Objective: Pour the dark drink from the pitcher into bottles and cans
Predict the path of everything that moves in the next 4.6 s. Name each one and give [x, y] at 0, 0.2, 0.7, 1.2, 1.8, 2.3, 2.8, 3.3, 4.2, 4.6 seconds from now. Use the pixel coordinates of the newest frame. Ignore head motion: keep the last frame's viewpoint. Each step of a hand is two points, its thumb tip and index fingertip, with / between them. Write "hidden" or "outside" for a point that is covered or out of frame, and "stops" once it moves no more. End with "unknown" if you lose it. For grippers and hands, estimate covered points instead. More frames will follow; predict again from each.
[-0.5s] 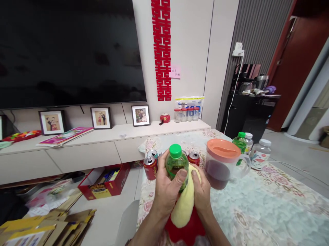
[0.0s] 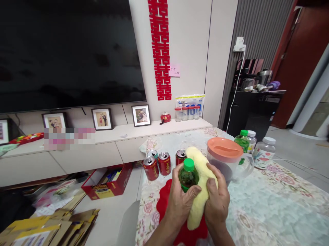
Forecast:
green plastic bottle with green cap: [188, 178] [186, 177] [174, 168] [177, 173] [182, 177] [179, 172] [171, 165] [183, 174] [190, 210] [184, 197]
yellow towel: [202, 184] [198, 183] [186, 197] [197, 206] [205, 211] [202, 206] [199, 201] [196, 197] [207, 208] [208, 203]
left hand: [200, 182]/[186, 165] [193, 179]/[183, 165] [184, 168]/[168, 157] [182, 176]/[170, 159] [184, 181]/[171, 160] [176, 166]/[162, 153] [182, 167]/[162, 156] [194, 178]/[182, 164] [213, 226]/[195, 187] [199, 213]/[180, 186]
right hand: [210, 177]/[206, 166] [202, 178]/[200, 168] [193, 169]/[187, 166] [195, 165]/[182, 166] [185, 171]/[188, 161] unknown

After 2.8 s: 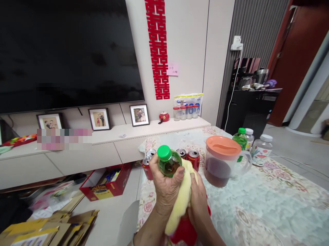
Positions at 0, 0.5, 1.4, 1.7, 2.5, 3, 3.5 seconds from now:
green plastic bottle with green cap: [170, 165] [182, 173] [190, 208] [184, 196] [168, 171] [176, 174] [167, 167]
yellow towel: [198, 200] [195, 195] [207, 206] [207, 201] [194, 191] [187, 185] hidden
left hand: [181, 165]/[161, 156] [194, 176]/[181, 163] [213, 223]/[194, 185] [198, 211]/[180, 185] [178, 166]/[165, 156] [175, 175]/[176, 164] [162, 161]/[161, 154]

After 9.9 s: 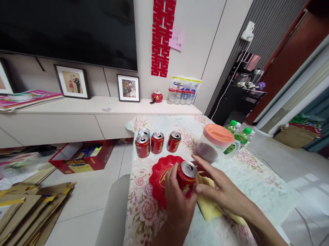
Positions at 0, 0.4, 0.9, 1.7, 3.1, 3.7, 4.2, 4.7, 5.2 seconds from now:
yellow towel: [212, 203] [220, 194] [230, 204] stops
red drink can: [186, 178] [178, 173] stops
clear pitcher with orange lid: [213, 143] [213, 143] [216, 145] [220, 147] [202, 161] [197, 159] [196, 160] [195, 159] [192, 160]
left hand: [188, 182]/[177, 165] [179, 176]/[170, 161] [177, 174]/[168, 160] stops
right hand: [194, 185]/[189, 158] [225, 202]/[211, 192] [235, 146]/[230, 147] [243, 139]/[247, 151] [221, 145]/[230, 152] [218, 145]/[229, 152] [215, 145]/[226, 151] [212, 145]/[224, 151] [210, 145]/[223, 150]

